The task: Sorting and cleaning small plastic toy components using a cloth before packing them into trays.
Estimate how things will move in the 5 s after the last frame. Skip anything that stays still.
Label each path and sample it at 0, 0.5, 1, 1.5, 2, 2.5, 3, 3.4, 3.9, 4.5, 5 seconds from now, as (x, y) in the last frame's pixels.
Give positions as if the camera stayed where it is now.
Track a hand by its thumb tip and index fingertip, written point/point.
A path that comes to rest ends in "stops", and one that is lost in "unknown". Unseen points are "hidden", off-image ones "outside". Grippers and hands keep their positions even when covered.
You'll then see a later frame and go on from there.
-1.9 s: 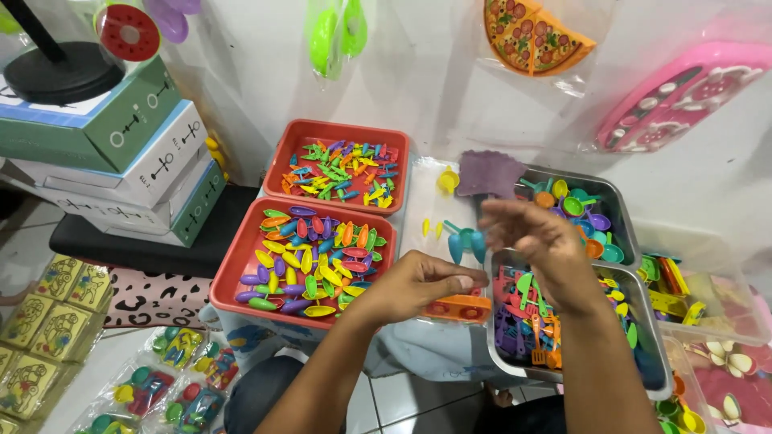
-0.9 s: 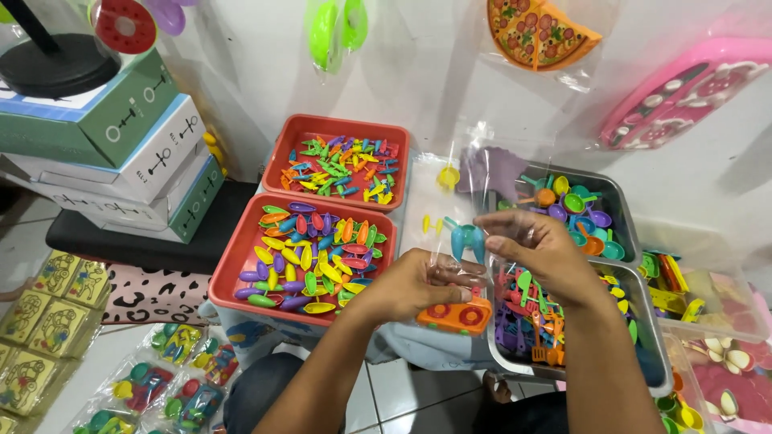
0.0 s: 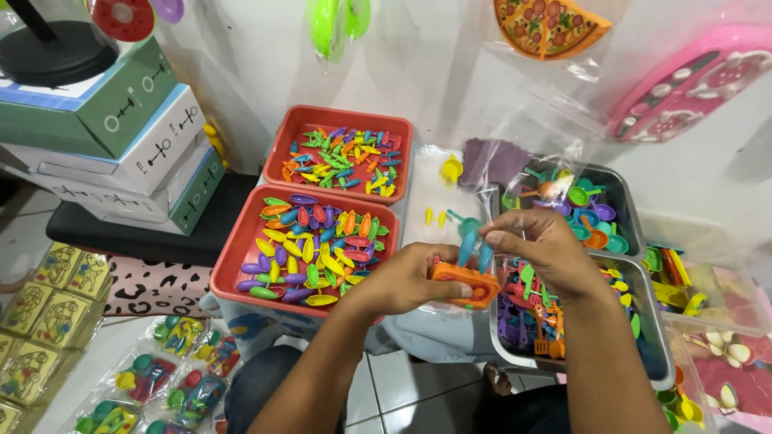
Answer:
clear plastic bag: (513, 199) (493, 220) (486, 220) (485, 228) (482, 230) (467, 229) (436, 229) (436, 238) (431, 240) (426, 240) (419, 241)
orange toy stove: (466, 285) (464, 279) (468, 266) (465, 259) (463, 257) (466, 257) (433, 310) (427, 299) (421, 299) (418, 301) (413, 304)
pair of blue toy pieces: (475, 252) (471, 256) (468, 248) (466, 244) (453, 252) (452, 257) (419, 313) (416, 302) (412, 303) (407, 304) (402, 307)
pair of small yellow toy pieces: (435, 217) (435, 217) (435, 217) (435, 217) (435, 217) (435, 217) hidden hidden hidden hidden (460, 192)
left hand: (463, 295)/(469, 277) (461, 292)/(467, 277) (466, 287)/(471, 260) (468, 286)/(470, 258) (471, 285)/(473, 254) (470, 283)/(470, 257) (434, 216)/(445, 202) (430, 218)/(439, 186) (440, 212)/(450, 197) (433, 214)/(445, 200) (423, 207)/(439, 193)
right hand: (489, 237)/(486, 230) (485, 246)/(484, 236) (486, 241)/(490, 224) (485, 245)/(486, 222) (475, 245)/(480, 221) (483, 226)/(475, 221) (446, 317)/(426, 285) (483, 220)/(481, 207) (470, 214)/(455, 203) (453, 216)/(449, 209) (464, 210)/(465, 189)

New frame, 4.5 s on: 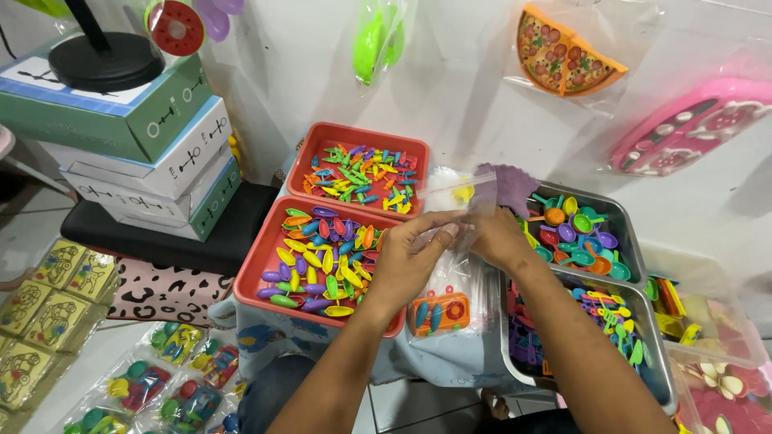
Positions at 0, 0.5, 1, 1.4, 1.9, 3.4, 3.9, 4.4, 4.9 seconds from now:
clear plastic bag: (449, 256) (443, 256) (484, 273) (480, 293) (477, 292) (477, 293) (462, 283) (560, 237) (561, 211)
orange toy stove: (439, 313) (435, 316) (470, 322) (462, 356) (456, 346) (457, 348) (448, 339) (497, 315) (495, 297)
pair of blue toy pieces: (428, 316) (425, 317) (437, 339) (447, 357) (444, 348) (444, 351) (434, 343) (470, 303) (474, 291)
pair of small yellow toy pieces: hidden (474, 213) (556, 310) (550, 267) (538, 248) (509, 262) (488, 260) (576, 248) (565, 232)
left hand: (456, 231)/(468, 219) (449, 224)/(464, 212) (503, 281)/(520, 260) (486, 262)/(503, 254) (489, 263)/(500, 253) (483, 256)/(494, 242) (471, 246)/(486, 226) (497, 333)/(509, 279) (499, 311)/(501, 279)
right hand: (464, 236)/(460, 229) (477, 230)/(479, 211) (569, 327)/(573, 303) (565, 275)/(570, 259) (558, 248)/(557, 237) (530, 237)/(538, 200) (462, 311)/(459, 300) (532, 270)/(535, 267) (540, 250)/(540, 233)

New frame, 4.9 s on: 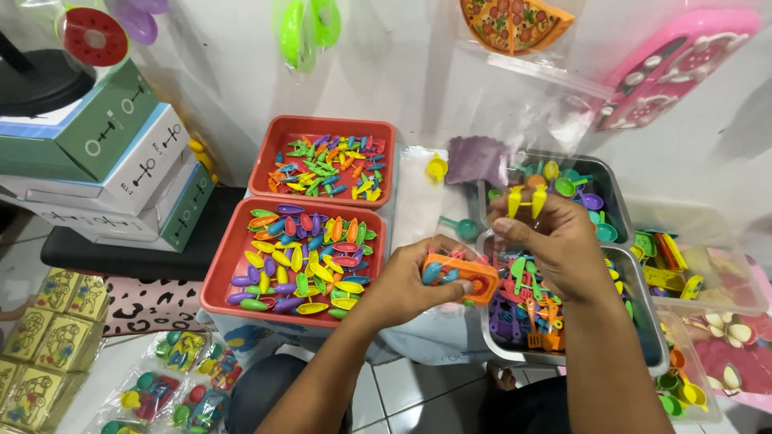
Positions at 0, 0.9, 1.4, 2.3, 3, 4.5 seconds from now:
clear plastic bag: (519, 181) (499, 183) (488, 172) (488, 165) (480, 162) (412, 243)
orange toy stove: (461, 278) (450, 274) (445, 267) (445, 263) (440, 256) (418, 308)
pair of blue toy pieces: (439, 275) (432, 271) (429, 268) (428, 266) (425, 262) (406, 315)
pair of small yellow toy pieces: (526, 203) (500, 214) (483, 236) (468, 252) (461, 252) (433, 311)
left hand: (465, 292)/(466, 259) (452, 290)/(454, 261) (453, 286)/(454, 253) (457, 291)/(453, 248) (456, 287)/(451, 241) (406, 216)/(418, 194)
right hand: (502, 224)/(501, 206) (535, 204)/(518, 190) (495, 229)/(489, 208) (495, 228)/(489, 216) (484, 234)/(481, 212) (438, 298)/(428, 264)

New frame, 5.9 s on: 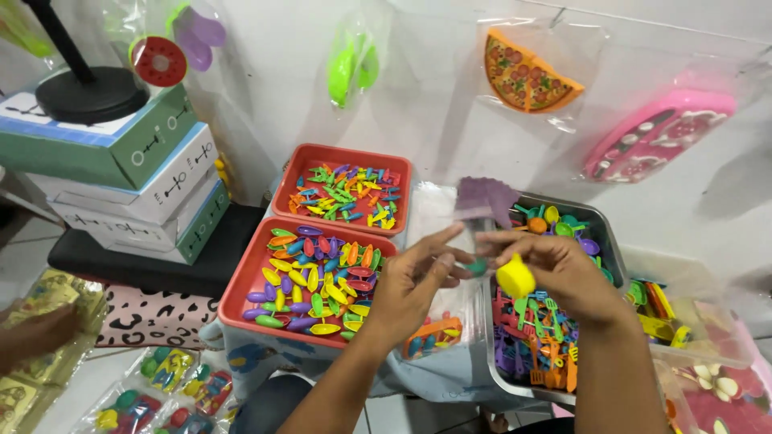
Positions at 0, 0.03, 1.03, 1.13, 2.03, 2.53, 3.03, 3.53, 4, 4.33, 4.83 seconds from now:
clear plastic bag: (446, 283) (449, 286) (465, 307) (463, 308) (454, 318) (458, 313) (453, 294) (497, 275) (456, 267) (460, 257) (499, 259)
orange toy stove: (432, 336) (436, 337) (453, 365) (452, 364) (447, 368) (455, 365) (447, 363) (480, 318) (450, 280) (455, 288) (475, 309)
pair of blue toy pieces: (421, 345) (424, 346) (439, 369) (439, 369) (434, 372) (440, 368) (433, 366) (432, 326) (432, 289) hidden hidden
pair of small yellow toy pieces: (448, 335) (452, 337) (465, 373) (465, 373) (461, 376) (469, 372) (462, 367) (457, 325) (453, 287) hidden hidden
yellow toy pot: (515, 278) (513, 279) (531, 248) (521, 249) (483, 267) (465, 275) (438, 333) (459, 294) (424, 261) (432, 271) (455, 289)
teal toy pan: (476, 265) (476, 265) (476, 265) (476, 265) (476, 265) (476, 265) (476, 265) (476, 265) (479, 256) (523, 251) (648, 235)
left hand: (450, 259)/(462, 225) (456, 263)/(470, 228) (468, 278)/(475, 263) (473, 281)/(475, 266) (479, 289)/(481, 264) (469, 276)/(471, 251) (436, 244)/(454, 238) (481, 324)/(483, 288) (453, 274)/(452, 253) (458, 294)/(455, 271) (478, 308)/(477, 287)
right hand: (514, 266)/(502, 257) (512, 272)/(502, 263) (536, 242)/(537, 222) (531, 245)/(537, 225) (487, 261)/(492, 260) (486, 258)/(482, 231) (470, 279)/(466, 269) (514, 256)/(512, 251) (468, 261)/(470, 247) (466, 257)/(464, 249) (677, 253)/(730, 243)

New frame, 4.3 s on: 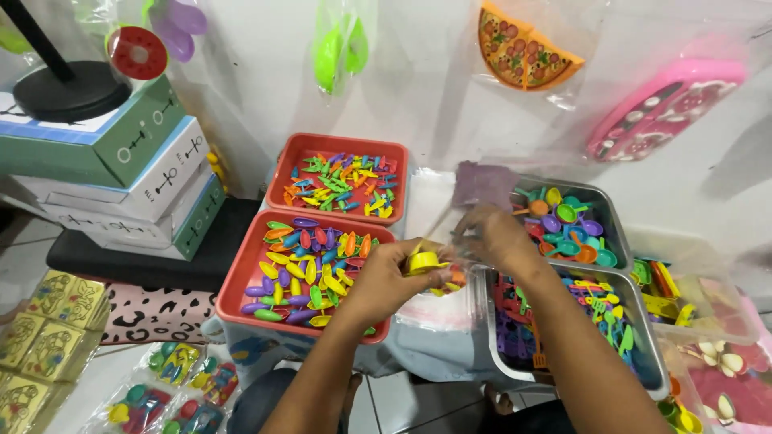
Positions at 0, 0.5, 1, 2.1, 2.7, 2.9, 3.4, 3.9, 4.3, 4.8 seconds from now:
clear plastic bag: (452, 247) (492, 248) (519, 259) (497, 226) (481, 227) (465, 222) (458, 210) (458, 240) (454, 255) (467, 267)
orange toy stove: (448, 278) (469, 299) (476, 305) (465, 307) (462, 282) (444, 287) (440, 273) (444, 272) (443, 269) (463, 292)
pair of blue toy pieces: hidden hidden hidden (447, 310) (445, 282) (428, 287) (425, 276) (429, 275) (436, 283) (445, 293)
pair of small yellow toy pieces: hidden hidden hidden (473, 312) (473, 287) (457, 292) hidden hidden hidden (478, 296)
yellow toy pot: (425, 262) (451, 279) (458, 288) (448, 276) (448, 266) (434, 265) (427, 262) (434, 260) (431, 260) (446, 271)
teal toy pan: (518, 238) (647, 216) (603, 227) (493, 267) (480, 266) (464, 268) (458, 264) (465, 262) (462, 261) (484, 271)
left hand: (451, 285)/(447, 261) (472, 297)/(470, 277) (483, 308)/(479, 283) (471, 294)/(469, 267) (451, 250)/(462, 235) (438, 237)/(453, 232) (423, 237)/(397, 197) (434, 239)/(407, 191) (440, 239)/(436, 235) (432, 237)/(434, 240)
right hand: (462, 246)/(459, 238) (672, 235)/(725, 223) (592, 239)/(621, 220) (524, 223)/(518, 208) (492, 245)/(489, 237) (490, 247)/(488, 237) (492, 242)/(511, 220) (489, 251)/(499, 218) (491, 252)/(493, 241) (508, 244)/(508, 235)

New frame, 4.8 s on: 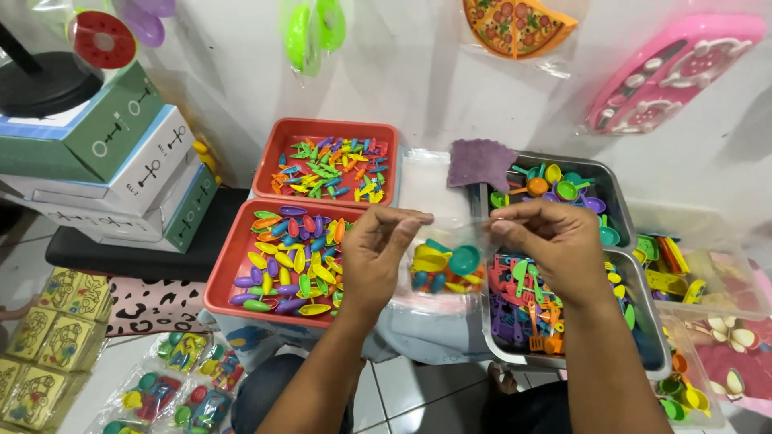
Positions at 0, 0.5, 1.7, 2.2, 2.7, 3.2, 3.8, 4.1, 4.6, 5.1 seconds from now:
clear plastic bag: (451, 253) (448, 246) (455, 226) (438, 247) (437, 237) (435, 226) (465, 225) (380, 278) outside outside
orange toy stove: (448, 280) (444, 260) (451, 254) (444, 271) hidden hidden (468, 256) (388, 308) outside outside
pair of blue toy pieces: (428, 281) (426, 264) (427, 249) (432, 266) hidden hidden (449, 252) (368, 313) outside hidden
pair of small yellow toy pieces: (463, 283) hidden hidden (462, 270) hidden hidden hidden (403, 302) outside hidden
yellow toy pot: (429, 258) (426, 248) (434, 222) (420, 234) (427, 232) (434, 231) (444, 224) (358, 279) outside outside
teal toy pan: (464, 259) (461, 251) (469, 224) (447, 230) hidden hidden (478, 218) (395, 269) outside (121, 428)
left hand: (411, 223)/(415, 226) (412, 220)/(412, 218) (453, 250)/(437, 239) (372, 211)/(432, 211) (414, 221)/(450, 197) (451, 224)/(440, 186) (466, 272)/(458, 244) (388, 327)/(377, 283) outside outside
right hand: (496, 226)/(496, 217) (492, 227)/(495, 216) (460, 259)/(460, 221) (443, 254)/(485, 190) (411, 251)/(404, 198) (436, 269)/(450, 178) (500, 242)/(495, 236) (489, 243)/(480, 203) (299, 391)/(272, 367) (273, 406)/(282, 384)

